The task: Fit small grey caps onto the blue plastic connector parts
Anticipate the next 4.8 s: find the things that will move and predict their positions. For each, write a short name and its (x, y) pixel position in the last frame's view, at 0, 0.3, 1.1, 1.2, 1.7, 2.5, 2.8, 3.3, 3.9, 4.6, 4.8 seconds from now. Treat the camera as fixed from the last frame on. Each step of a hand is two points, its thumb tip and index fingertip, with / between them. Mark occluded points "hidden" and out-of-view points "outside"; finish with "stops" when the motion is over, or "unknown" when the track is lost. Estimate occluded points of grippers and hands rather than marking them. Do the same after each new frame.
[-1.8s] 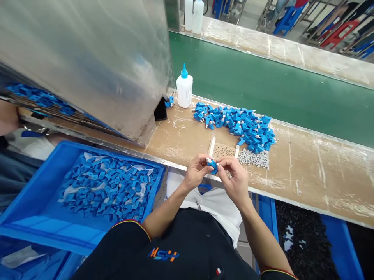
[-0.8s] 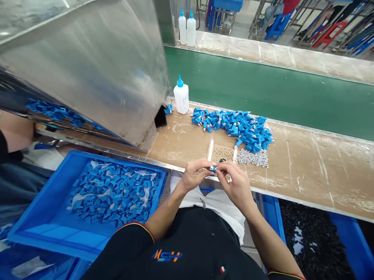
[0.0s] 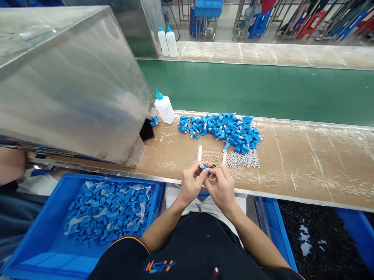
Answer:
blue plastic connector: (204, 168) (248, 164) (324, 175) stops
blue plastic connector: hidden hidden (188, 138) (188, 145) (187, 164) stops
left hand: (209, 170)/(211, 165) (217, 147)/(217, 143) (186, 135)/(184, 135) (185, 138)/(185, 139) (189, 161)/(190, 157) (189, 164)/(190, 159) (189, 164)/(191, 159) (188, 164)/(190, 159) (187, 163)/(191, 158) (188, 164)/(190, 153) (187, 164)/(190, 153)
right hand: (205, 173)/(206, 175) (247, 165)/(248, 166) (249, 170)/(248, 170) (249, 168)/(248, 170) (247, 170)/(246, 175) (247, 171)/(247, 175) (245, 173)/(246, 175) (228, 173)/(229, 177) (217, 173)/(216, 177) (209, 157)/(209, 160) (205, 155)/(205, 157)

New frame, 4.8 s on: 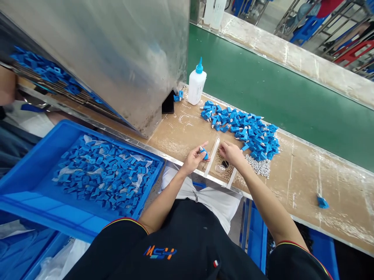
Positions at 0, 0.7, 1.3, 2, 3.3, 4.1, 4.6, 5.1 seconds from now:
blue plastic connector: (205, 154) (214, 165) (218, 167) (224, 162) (310, 190) stops
blue plastic connector: hidden hidden hidden hidden (225, 138) (205, 155) (205, 155) (204, 158)
left hand: (206, 153)/(208, 142) (221, 169)/(215, 162) (228, 172)/(226, 166) (241, 169)/(237, 160) (231, 139)/(222, 137) (209, 156)/(203, 147) (208, 156)/(207, 151) (208, 158)/(206, 155)
right hand: (220, 148)/(219, 151) (224, 166)/(223, 170) (230, 169)/(229, 174) (235, 171)/(236, 168) (268, 178)/(266, 179) (237, 173)/(236, 177) (237, 172)/(238, 176) (223, 165)/(223, 170)

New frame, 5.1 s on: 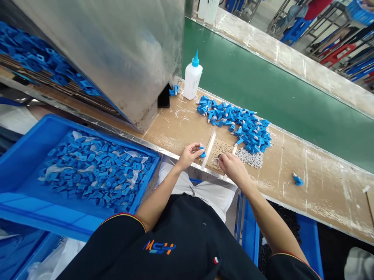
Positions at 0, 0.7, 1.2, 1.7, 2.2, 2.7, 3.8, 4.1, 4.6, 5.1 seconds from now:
blue plastic connector: (202, 152) (202, 151) (203, 152) (220, 159) (222, 161) (224, 160) (292, 178) (301, 183) hidden hidden
blue plastic connector: hidden hidden hidden hidden hidden hidden hidden hidden (206, 141) (208, 151)
left hand: (205, 151)/(203, 149) (205, 150)/(203, 148) (205, 153)/(203, 148) (220, 161)/(217, 154) (222, 162)/(220, 157) (222, 161)/(221, 156) (236, 129)/(235, 130) (232, 127)/(233, 127) (211, 144)/(207, 139) (212, 153)/(209, 148)
right hand: (219, 159)/(219, 163) (216, 146)/(215, 149) (219, 148)/(219, 152) (223, 158)/(223, 162) (225, 160)/(224, 164) (223, 163)/(223, 161) (290, 177)/(288, 177) (275, 173)/(272, 172) (253, 168)/(250, 170) (253, 173)/(252, 175)

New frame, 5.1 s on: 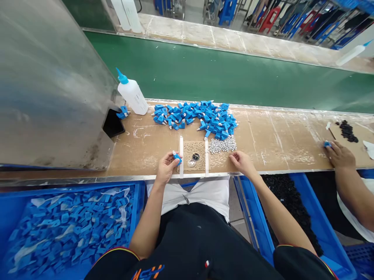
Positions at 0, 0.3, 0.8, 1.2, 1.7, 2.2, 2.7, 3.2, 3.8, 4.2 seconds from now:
right hand: (231, 157)/(231, 159) (229, 158)/(232, 160) (209, 159)/(210, 162) (210, 159)/(211, 162) (210, 159)/(212, 162) (210, 164)/(209, 166) (210, 162)/(211, 166) (211, 163)/(211, 167) (197, 160)/(198, 163) (192, 160)/(194, 162)

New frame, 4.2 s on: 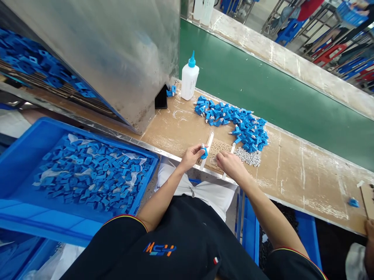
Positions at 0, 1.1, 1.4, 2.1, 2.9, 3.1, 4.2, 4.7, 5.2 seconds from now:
blue plastic connector: (204, 153) (205, 153) (205, 153) (205, 155) (220, 163) (220, 163) (214, 155) (228, 153) (254, 164)
left hand: (206, 151)/(209, 148) (207, 151)/(208, 148) (207, 151)/(208, 148) (209, 153)/(209, 149) (229, 165)/(229, 156) (228, 165)/(229, 156) (225, 155)/(224, 149) (240, 149)/(241, 147) (230, 133)/(231, 123)
right hand: (218, 159)/(217, 161) (224, 144)/(223, 147) (227, 144)/(225, 147) (229, 147)/(230, 152) (232, 161)/(231, 165) (231, 162)/(230, 166) (223, 156)/(221, 153) (239, 151)/(238, 148) (262, 161)/(264, 158)

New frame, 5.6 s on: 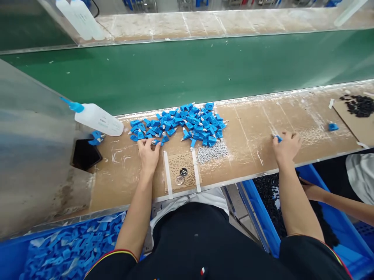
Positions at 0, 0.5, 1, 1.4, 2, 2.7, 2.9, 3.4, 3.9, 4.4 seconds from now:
blue plastic connector: (155, 142) (153, 163) (155, 172) (155, 173) (156, 178) (162, 183) stops
left hand: (159, 143)/(156, 141) (155, 163)/(152, 163) (158, 171)/(155, 170) (157, 173)/(155, 172) (157, 178)/(157, 171) (162, 184)/(164, 173) (162, 185)/(164, 174) stops
right hand: (273, 135)/(275, 139) (228, 157)/(228, 159) (222, 159)/(221, 162) (224, 162)/(223, 166) (223, 164)/(222, 164) (210, 173)/(212, 175) (199, 174)/(202, 177) (201, 174)/(202, 177) (200, 175)/(201, 178) (190, 177)/(193, 180)

